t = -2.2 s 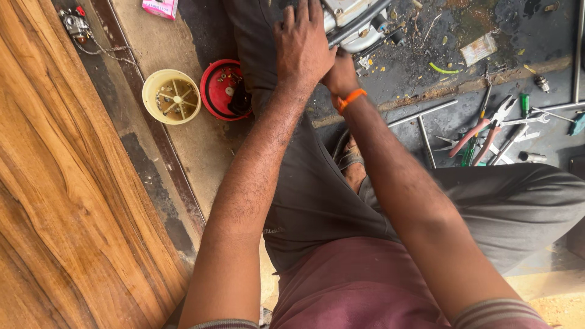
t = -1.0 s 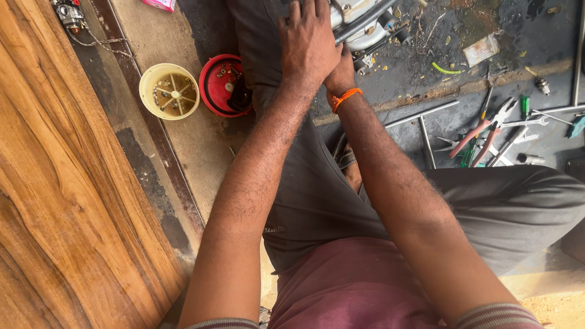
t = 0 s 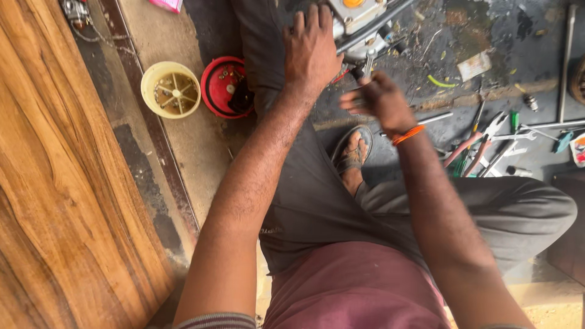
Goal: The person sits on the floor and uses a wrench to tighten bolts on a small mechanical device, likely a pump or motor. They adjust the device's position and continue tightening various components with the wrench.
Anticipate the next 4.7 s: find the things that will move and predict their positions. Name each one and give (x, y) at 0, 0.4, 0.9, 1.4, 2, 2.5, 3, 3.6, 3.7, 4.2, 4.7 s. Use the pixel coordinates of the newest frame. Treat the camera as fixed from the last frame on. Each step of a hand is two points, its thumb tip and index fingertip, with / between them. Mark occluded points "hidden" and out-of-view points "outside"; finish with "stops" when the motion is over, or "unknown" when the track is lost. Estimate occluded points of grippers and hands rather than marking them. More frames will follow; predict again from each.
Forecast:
small silver pump with brass fittings and orange cap: (360, 26) (359, 26) (358, 27) (364, 24) (373, 26) (363, 28) (362, 28) (360, 28) stops
silver open-ended wrench: (367, 73) (370, 68) (374, 60) (378, 53) hidden hidden (416, 44) hidden hidden hidden hidden
left hand: (340, 51)/(321, 4) (340, 49)/(320, 5) (341, 49)/(322, 7) (347, 43)/(332, 9) (346, 36)/(338, 19) (343, 45)/(327, 4) (343, 51)/(324, 6) (340, 52)/(320, 1) stops
right hand: (363, 76)/(358, 82) (330, 63)/(327, 57) (331, 51)/(327, 50) (380, 56)/(373, 70) (341, 56)/(336, 51) (335, 47)/(330, 45) (413, 41)/(408, 56) (337, 63)/(332, 58) (328, 60)/(327, 56) (324, 49)/(320, 44) (355, 56)/(352, 59)

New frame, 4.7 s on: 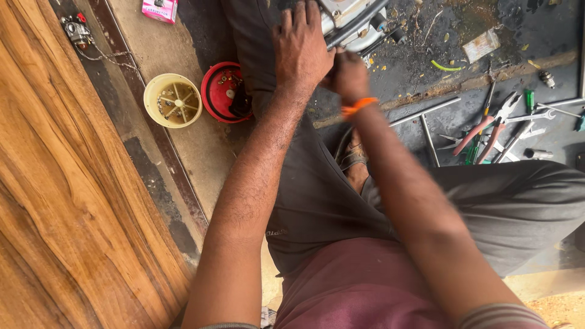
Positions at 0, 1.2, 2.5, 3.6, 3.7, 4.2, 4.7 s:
silver open-ended wrench: hidden hidden hidden (353, 74) (335, 66) hidden hidden
right hand: (352, 49)/(349, 51) (318, 46)/(317, 44) (320, 54)/(324, 50) (350, 76)/(345, 74) (331, 79)/(330, 70) (319, 51)/(324, 47) (320, 48)/(314, 45)

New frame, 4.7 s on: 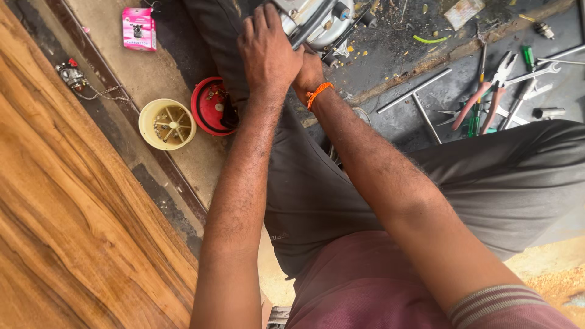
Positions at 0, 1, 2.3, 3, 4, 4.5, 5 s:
small silver pump with brass fittings and orange cap: (314, 13) (308, 15) (306, 13) (308, 15) (319, 37) (335, 52) (318, 43)
silver open-ended wrench: hidden hidden hidden (372, 82) (369, 132) stops
left hand: (301, 43)/(265, 1) (296, 45)/(260, 3) (297, 49)/(260, 7) (299, 51)/(262, 10) (294, 73)/(276, 24) (308, 71)/(288, 21) (293, 63)/(278, 9)
right hand: (287, 48)/(281, 46) (395, 11)/(390, 19) (287, 49)/(283, 47) (385, 89)/(382, 92) outside outside (325, 66)/outside

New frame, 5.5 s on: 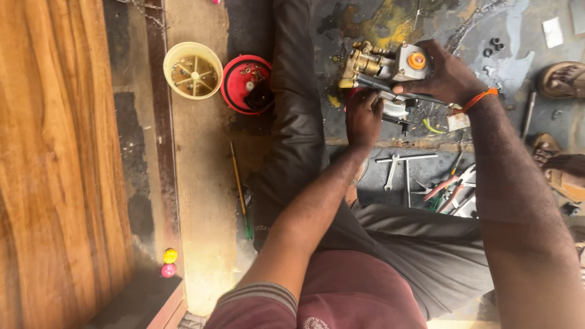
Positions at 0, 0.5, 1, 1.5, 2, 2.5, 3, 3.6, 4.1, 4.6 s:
small silver pump with brass fittings and orange cap: (399, 80) (404, 80) (402, 78) (408, 69) (418, 48) (421, 51) (422, 60) (415, 59) (417, 56) (415, 65)
silver open-ended wrench: (391, 172) (391, 172) (391, 172) (399, 158) (407, 117) (384, 91) (387, 85) (390, 88) (375, 91) (384, 93)
left hand: (383, 98)/(378, 89) (385, 102)/(380, 95) (387, 105)/(377, 99) (363, 81)/(389, 34) (376, 57)/(387, 33) (380, 59)/(386, 37) (382, 69)/(387, 43) (377, 69)/(382, 48) stops
right hand: (398, 94)/(418, 46) (403, 99)/(421, 50) (412, 99)/(441, 47) (393, 167)/(406, 163) (401, 121)/(396, 121) (379, 87)/(375, 83) (373, 80)/(367, 75) (389, 93)/(383, 98) (368, 96)/(366, 90) (384, 99)/(382, 90)

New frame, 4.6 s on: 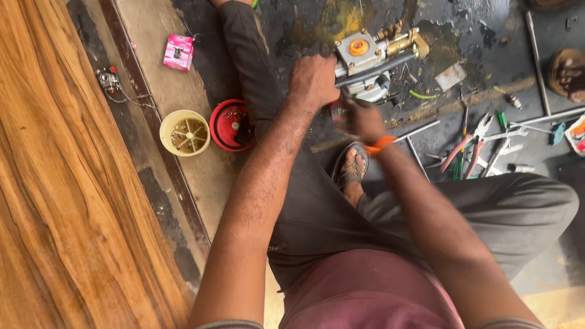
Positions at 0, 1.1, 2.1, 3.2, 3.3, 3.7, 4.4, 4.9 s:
silver open-ended wrench: (348, 100) (371, 97) hidden hidden (363, 97) (347, 117) (380, 97) (407, 81)
right hand: (354, 103)/(351, 95) (370, 107)/(365, 98) (348, 100)/(344, 97) (343, 111)/(345, 91) (363, 104)/(363, 99) (349, 114)/(345, 108) (340, 94)/(326, 90) (395, 89)/(389, 96)

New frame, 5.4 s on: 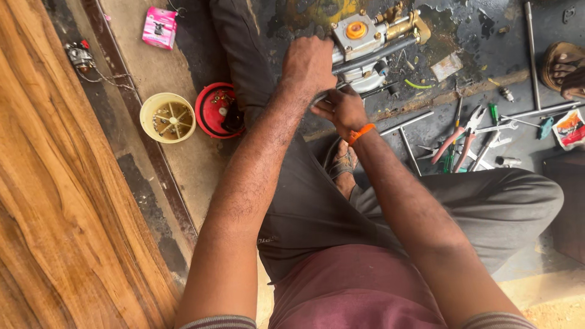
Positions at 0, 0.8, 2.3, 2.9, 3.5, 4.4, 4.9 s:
silver open-ended wrench: (329, 94) (348, 105) (348, 107) (362, 108) (376, 108) (353, 101) (340, 98)
right hand: (333, 89)/(327, 86) (353, 108)/(347, 102) (352, 108)/(347, 101) (333, 86)/(317, 81) (376, 107)/(369, 104) (383, 89)/(373, 91) (338, 99)/(334, 99)

